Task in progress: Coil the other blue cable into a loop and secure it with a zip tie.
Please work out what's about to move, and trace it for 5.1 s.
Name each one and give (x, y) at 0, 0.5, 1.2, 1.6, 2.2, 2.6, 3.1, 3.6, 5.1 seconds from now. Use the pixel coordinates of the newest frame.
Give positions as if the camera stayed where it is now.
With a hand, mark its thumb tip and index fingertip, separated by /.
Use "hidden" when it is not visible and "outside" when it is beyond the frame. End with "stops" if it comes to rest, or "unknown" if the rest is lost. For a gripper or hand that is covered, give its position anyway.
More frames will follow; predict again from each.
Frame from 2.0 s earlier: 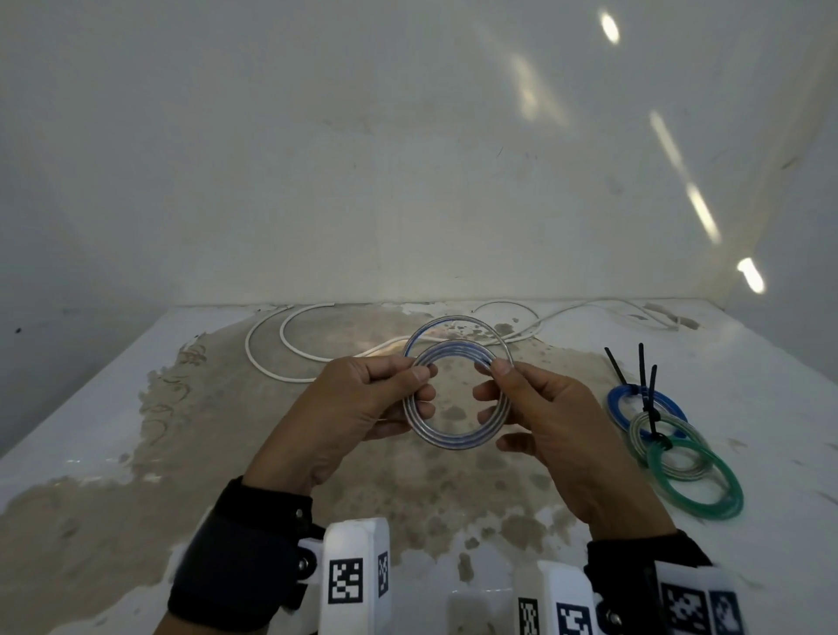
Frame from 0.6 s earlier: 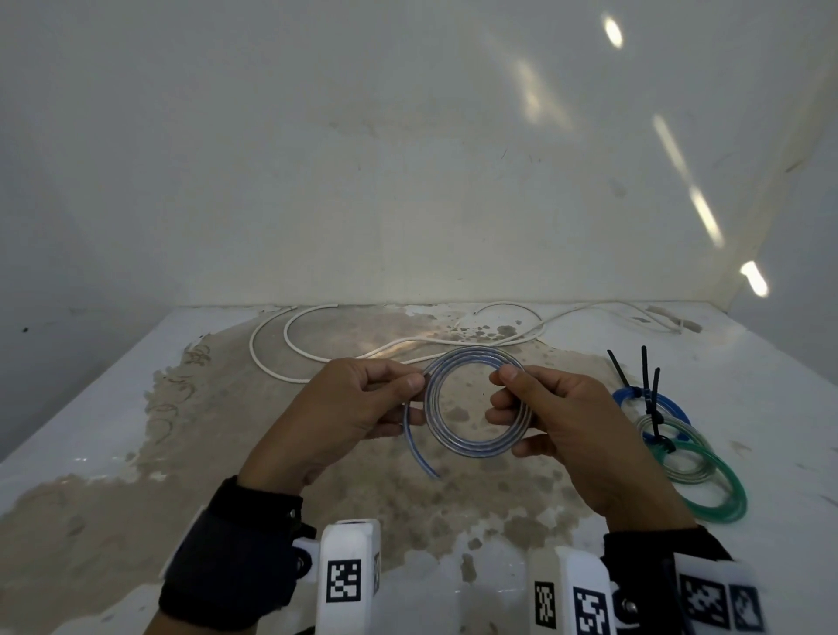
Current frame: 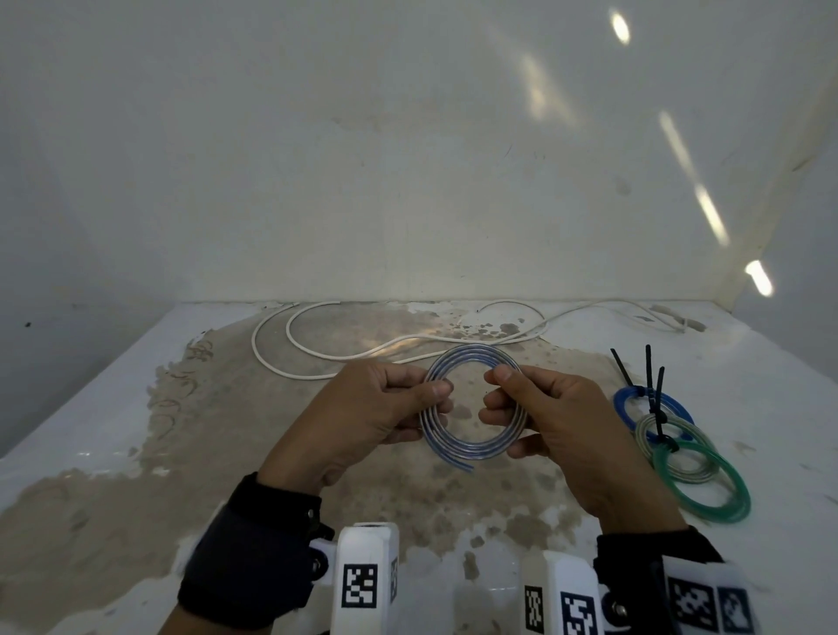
translucent blue cable: (474, 403) (428, 328) (414, 309) (382, 292) (434, 318) (441, 348) (441, 379) (441, 394) (405, 335)
left hand: (447, 383)/(454, 384) (397, 332)/(406, 326) (390, 319)/(396, 315) (368, 307)/(374, 306) (407, 332)/(420, 338) (417, 355)/(423, 351) (406, 349)/(421, 364) (417, 363)/(427, 372) (376, 333)/(390, 339)
right hand: (501, 369)/(486, 377) (497, 359)/(466, 367) (449, 361)/(435, 367) (446, 365)/(433, 370) (485, 333)/(467, 334) (479, 355)/(464, 359) (486, 371)/(466, 382) (483, 379)/(466, 388) (521, 350)/(499, 349)

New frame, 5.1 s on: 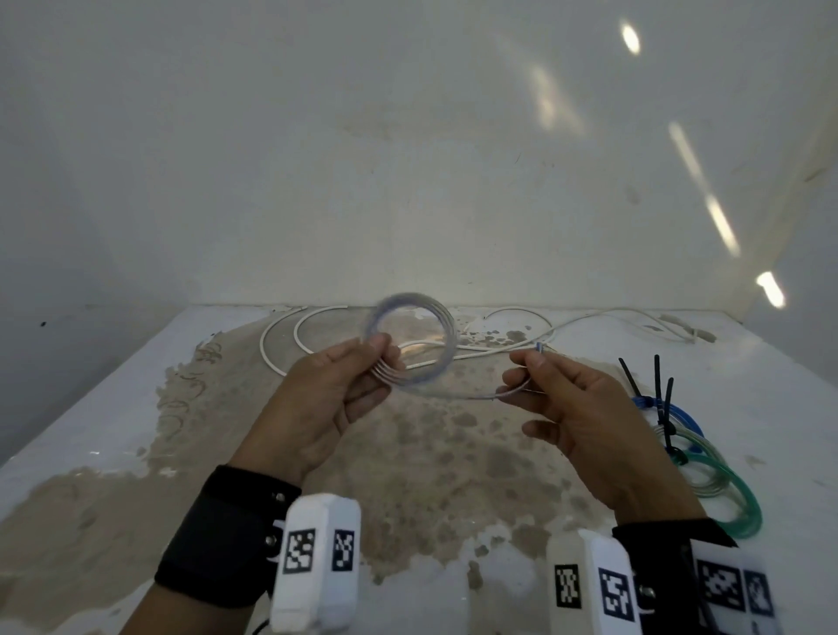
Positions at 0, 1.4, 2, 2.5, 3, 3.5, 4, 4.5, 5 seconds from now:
translucent blue cable: (412, 342) (453, 397) (441, 420) (439, 416) (440, 411) (461, 362) (454, 361) (449, 358) (448, 371)
left hand: (384, 339)/(397, 345) (428, 386)/(436, 392) (438, 362)/(443, 355) (436, 342)/(460, 350) (442, 339)/(453, 357) (405, 344)/(438, 359) (422, 360)/(432, 360) (422, 363)/(421, 354) (420, 354)/(427, 352)
right hand: (529, 359)/(506, 357) (493, 341)/(479, 340) (461, 368)/(453, 382) (456, 364)/(447, 369) (469, 364)/(461, 358) (497, 346)/(483, 352) (487, 347)/(476, 350) (482, 346)/(472, 351) (480, 355)/(471, 358)

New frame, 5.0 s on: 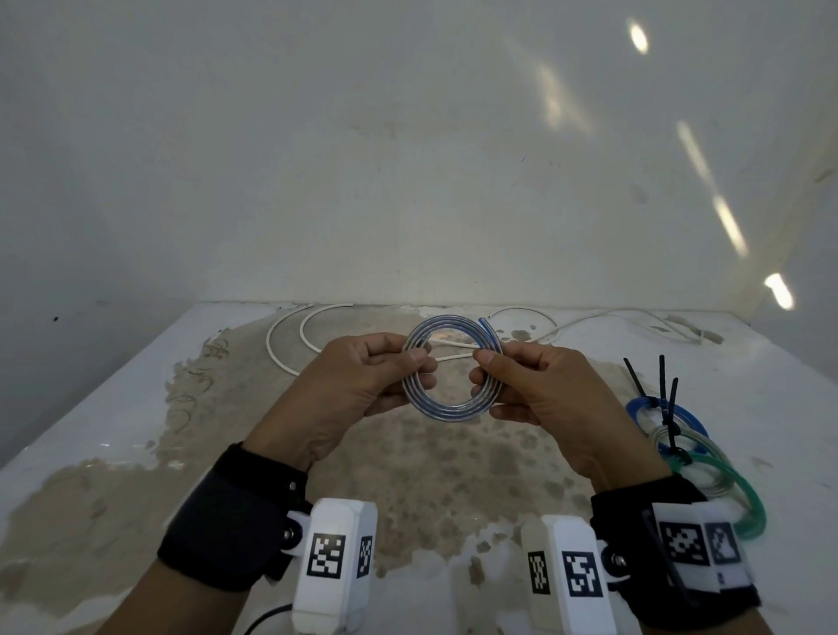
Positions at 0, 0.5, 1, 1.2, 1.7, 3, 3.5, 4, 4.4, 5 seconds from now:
translucent blue cable: (452, 368) (453, 380) (451, 393) (450, 397) (443, 412) (450, 360) (446, 371) (447, 380) (449, 376) (376, 293)
left hand: (423, 351)/(430, 348) (420, 359)/(434, 358) (420, 378)/(434, 370) (429, 365)/(443, 359) (444, 347)/(470, 359) (418, 357)/(428, 356) (414, 354)/(430, 354) (415, 359)/(429, 364) (420, 366)/(430, 365) (360, 297)/(363, 297)
right hand: (483, 353)/(474, 355) (480, 360)/(472, 363) (475, 374)/(466, 380) (475, 370)/(465, 379) (458, 374)/(448, 384) (481, 340)/(471, 347) (477, 352)/(466, 358) (478, 356)/(464, 361) (474, 345)/(465, 354) (525, 331)/(511, 332)

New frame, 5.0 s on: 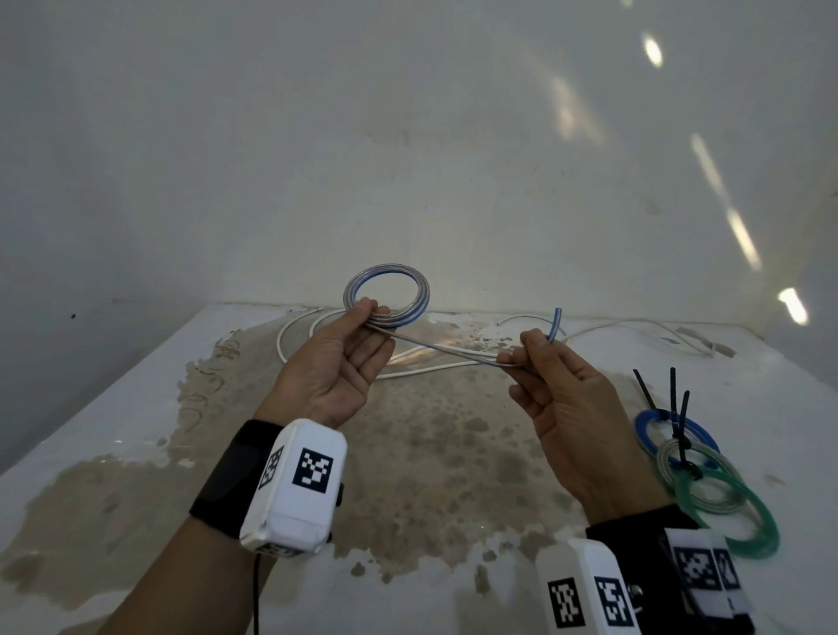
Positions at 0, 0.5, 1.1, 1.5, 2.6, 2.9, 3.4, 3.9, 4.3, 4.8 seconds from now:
translucent blue cable: (389, 299) (413, 314) (457, 375) (440, 402) (383, 304) (370, 294) (423, 341) (455, 393) (442, 418) (431, 443)
left hand: (373, 302)/(376, 302) (393, 324)/(404, 327) (434, 363)/(438, 376) (426, 382)/(427, 392) (362, 305)/(363, 305) (353, 302)/(354, 301) (395, 340)/(405, 337) (433, 379)/(442, 378) (432, 394)/(436, 390) (434, 413)/(433, 371)
right hand: (537, 341)/(523, 341) (570, 309)/(554, 312) (479, 310)/(467, 317) (461, 348)/(452, 377) (525, 354)/(501, 351) (546, 370)/(523, 367) (574, 288)/(557, 289) (490, 289)/(479, 295) (434, 346)/(428, 353) (429, 391)/(425, 401)

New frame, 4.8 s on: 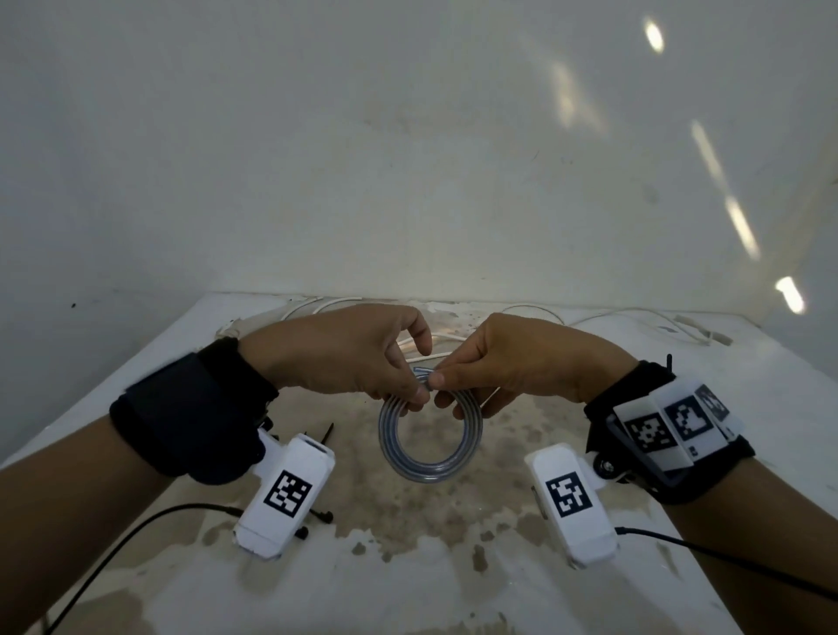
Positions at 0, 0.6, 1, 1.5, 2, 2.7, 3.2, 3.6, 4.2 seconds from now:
translucent blue cable: (429, 426) (424, 408) (423, 409) (358, 395) (235, 420) (353, 389) (436, 371) (456, 380) (459, 378)
black zip tie: (317, 491) (317, 491) (317, 491) (317, 491) (305, 484) (392, 330) (440, 347) (460, 349) (467, 343)
left hand: (432, 395)/(431, 355) (432, 350)/(433, 355) (426, 342)/(422, 357) (345, 323)/(345, 344) (211, 353)/(221, 370) (339, 322)/(343, 341) (420, 305)/(421, 324) (439, 321)/(460, 340) (447, 314)/(469, 335)
right hand: (427, 374)/(423, 385) (431, 366)/(432, 388) (430, 358)/(427, 384) (348, 345)/(351, 372) (305, 432)/(336, 453) (431, 285)/(426, 281) (462, 366)/(459, 356) (479, 372)/(473, 363) (484, 347)/(471, 343)

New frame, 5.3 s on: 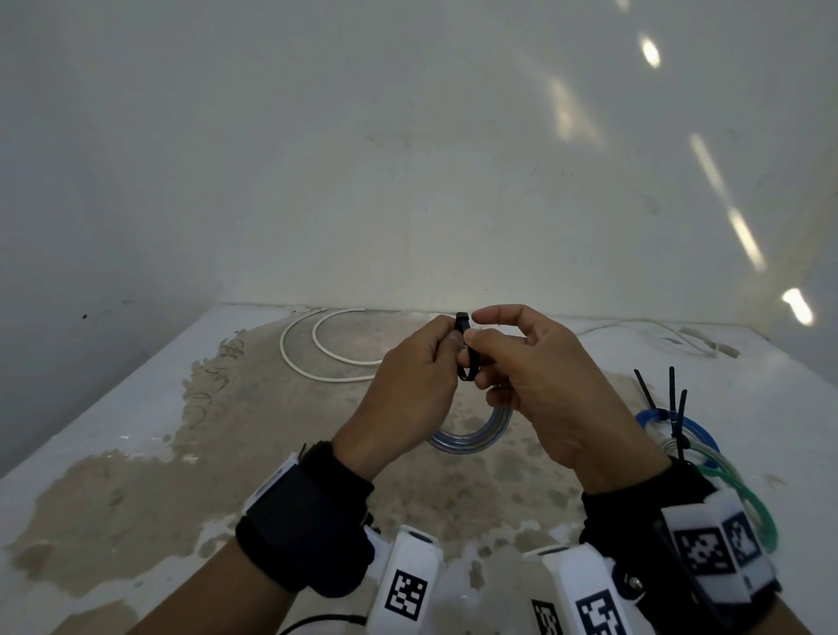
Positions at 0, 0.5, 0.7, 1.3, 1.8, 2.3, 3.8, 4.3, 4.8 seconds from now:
translucent blue cable: (465, 403) (466, 406) (468, 405) (463, 417) (475, 426) (471, 416) (468, 422) (467, 420) (472, 416)
black zip tie: (467, 351) (475, 352) (476, 351) (471, 356) (482, 344) (481, 330) (475, 332) (472, 330) (473, 324)
left hand: (459, 329)/(475, 356) (463, 340)/(479, 357) (464, 337)/(486, 348) (467, 342)/(493, 361) (468, 347)/(493, 369) (465, 335)/(477, 356) (474, 333)/(467, 370) (471, 330)/(461, 366) (476, 339)/(461, 365)
right hand: (467, 329)/(472, 314) (474, 336)/(461, 319) (476, 332)/(468, 312) (474, 321)/(473, 335) (486, 292)/(483, 302) (476, 312)/(470, 320) (475, 304)/(469, 311) (472, 302)/(467, 309) (470, 294)/(465, 300)

